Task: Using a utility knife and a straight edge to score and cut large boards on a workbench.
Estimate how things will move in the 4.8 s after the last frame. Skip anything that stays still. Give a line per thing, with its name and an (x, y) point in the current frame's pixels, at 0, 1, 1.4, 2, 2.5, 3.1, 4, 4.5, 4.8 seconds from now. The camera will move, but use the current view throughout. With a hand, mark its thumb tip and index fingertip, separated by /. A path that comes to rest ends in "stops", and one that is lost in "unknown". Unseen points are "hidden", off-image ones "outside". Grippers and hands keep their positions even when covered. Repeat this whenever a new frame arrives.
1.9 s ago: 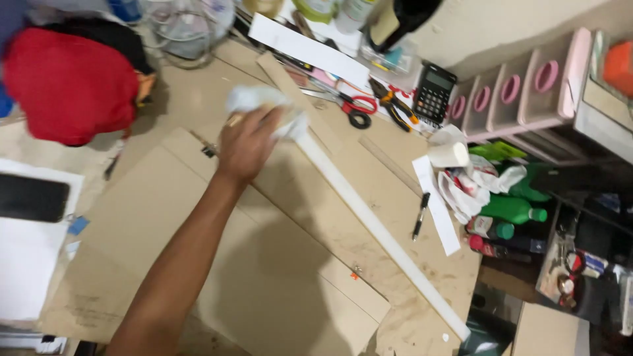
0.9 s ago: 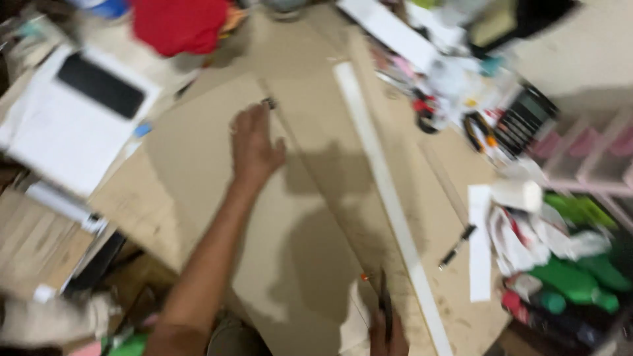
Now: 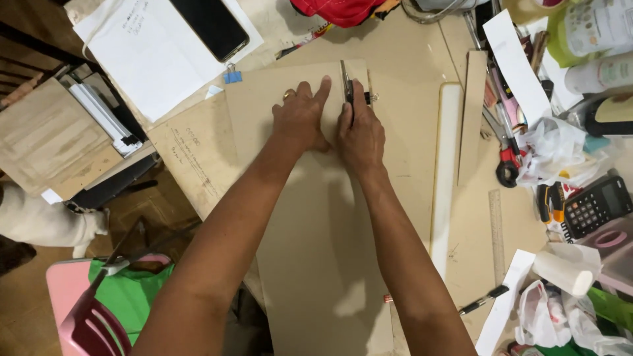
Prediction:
utility knife: (348, 87) (347, 108) (354, 169) (357, 195) (369, 290) (374, 337) outside (372, 233) (357, 116)
left hand: (323, 151)/(327, 81) (324, 156)/(326, 80) (332, 159)/(325, 79) (336, 245)/(329, 171) (335, 255)/(330, 184) (350, 333)/(343, 261) (347, 318)/(340, 255) (329, 190)/(325, 128) (328, 186)/(326, 111)
right hand: (347, 106)/(354, 81) (353, 131)/(351, 104) (357, 187)/(357, 160) (362, 216)/(363, 188) (370, 310)/(372, 281) outside/(375, 327) outside (372, 252)/(380, 226) (357, 139)/(366, 111)

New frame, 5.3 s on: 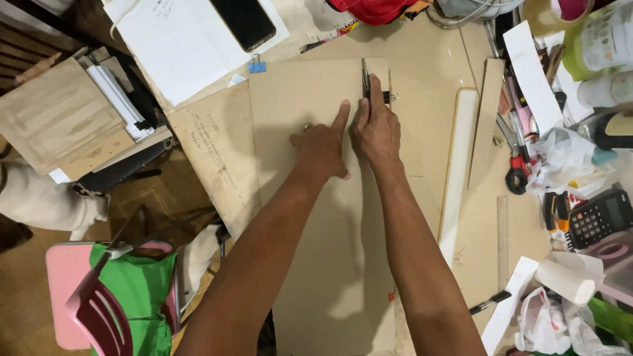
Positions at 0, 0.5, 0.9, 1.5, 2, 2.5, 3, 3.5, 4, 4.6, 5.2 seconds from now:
utility knife: (366, 83) (366, 105) (371, 194) (373, 231) outside outside outside outside outside (403, 328) (406, 349)
left hand: (346, 178)/(344, 105) (347, 177)/(346, 102) (346, 183)/(347, 105) (346, 268)/(347, 195) (352, 277)/(345, 203) (354, 320)/(360, 253) outside/(366, 311) outside/(365, 325) (346, 317)/(359, 275) (278, 285)/(263, 277) (283, 301)/(270, 286)
right hand: (367, 101)/(372, 75) (371, 121)/(370, 99) (373, 214)/(377, 183) (376, 251)/(376, 224) outside/(378, 354) outside outside outside outside/(397, 355) (389, 336)/(390, 339) outside/(402, 344)

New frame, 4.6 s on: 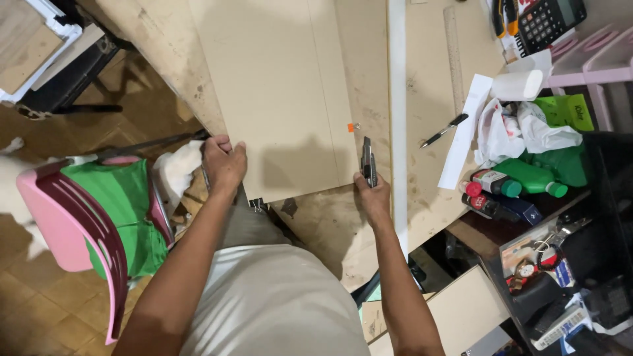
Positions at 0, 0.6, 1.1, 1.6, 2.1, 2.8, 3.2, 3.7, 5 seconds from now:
utility knife: (369, 164) (370, 173) (340, 171) (341, 177) (345, 205) (372, 184) (353, 113) (376, 122) (389, 130)
left hand: (241, 145)/(225, 140) (245, 151)/(229, 138) (316, 162)/(334, 118) (317, 162)/(332, 113) (316, 163)/(330, 114) (308, 136)/(312, 72) (305, 129)/(312, 59) (304, 125)/(311, 57) (305, 127)/(321, 62)
right hand: (356, 173)/(358, 178) (358, 182)/(367, 174) (345, 189)/(346, 167) (343, 196)/(342, 170) (345, 230)/(348, 205) (363, 191)/(368, 199) (350, 124)/(354, 124) (368, 136)/(371, 140) (354, 136)/(355, 137)

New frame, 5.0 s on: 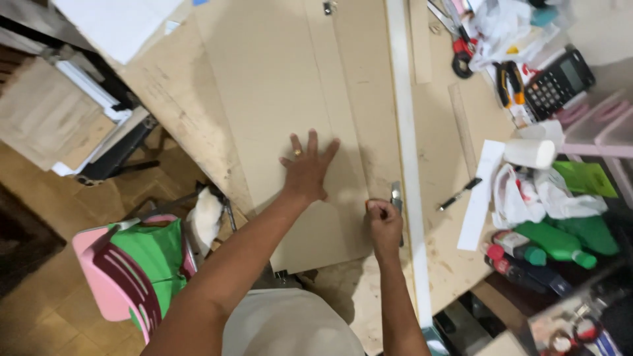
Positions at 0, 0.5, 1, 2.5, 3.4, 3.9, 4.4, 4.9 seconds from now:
orange binder clip: (369, 206) (366, 206) (376, 205) (343, 23) (421, 192) (456, 267) stops
black binder clip: (327, 8) (327, 8) (327, 8) (330, 2) (418, 185) (454, 259) stops
left hand: (322, 201)/(335, 143) (321, 203)/(334, 144) (319, 202)/(330, 142) (325, 194)/(334, 141) (321, 199)/(333, 140) (319, 192)/(323, 134) stops
right hand: (370, 202)/(371, 202) (370, 202)/(370, 201) (381, 203)/(379, 202) (335, 2)/(335, 5) (435, 237)/(440, 240) (362, 240)/(380, 226) (375, 233)/(376, 231) (371, 231)/(376, 226)

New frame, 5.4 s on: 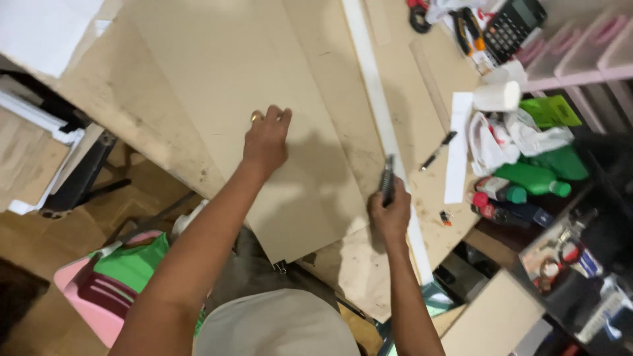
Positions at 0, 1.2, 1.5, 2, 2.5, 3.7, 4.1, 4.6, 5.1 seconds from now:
utility knife: (388, 182) outside outside outside (267, 27) (321, 153) (324, 159) (362, 247) (363, 250)
left hand: (279, 147)/(285, 112) (245, 46)/outside (245, 47)/outside (251, 47)/outside (253, 49)/outside (297, 160)/(270, 94) (322, 216)/(299, 155) (323, 220)/(300, 158) (329, 219)/(300, 156)
right hand: (379, 193)/(393, 179) outside outside outside (274, 45)/(274, 22) (331, 174)/(327, 150) (334, 179)/(329, 157) (367, 267)/(364, 242) (368, 271)/(366, 250)

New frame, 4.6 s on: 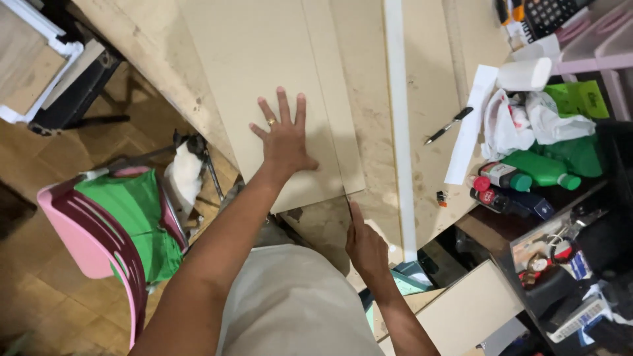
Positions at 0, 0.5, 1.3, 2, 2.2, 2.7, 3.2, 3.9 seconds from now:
utility knife: (349, 206) (350, 211) (380, 188) (363, 150) (380, 155) (386, 114) outside outside
long cardboard strip: (327, 61) (327, 61) (327, 61) (329, 54) (362, 53) (375, 37) stops
left hand: (314, 171)/(300, 98) (320, 171)/(301, 96) (315, 171)/(301, 96) (314, 169)/(301, 95) (315, 169)/(301, 95) (284, 30)/outside outside outside
right hand: (351, 227)/(353, 203) (352, 234)/(353, 212) (369, 194)/(376, 185) (352, 159)/(362, 161) (369, 161)/(373, 165) (379, 120)/(394, 105) outside outside

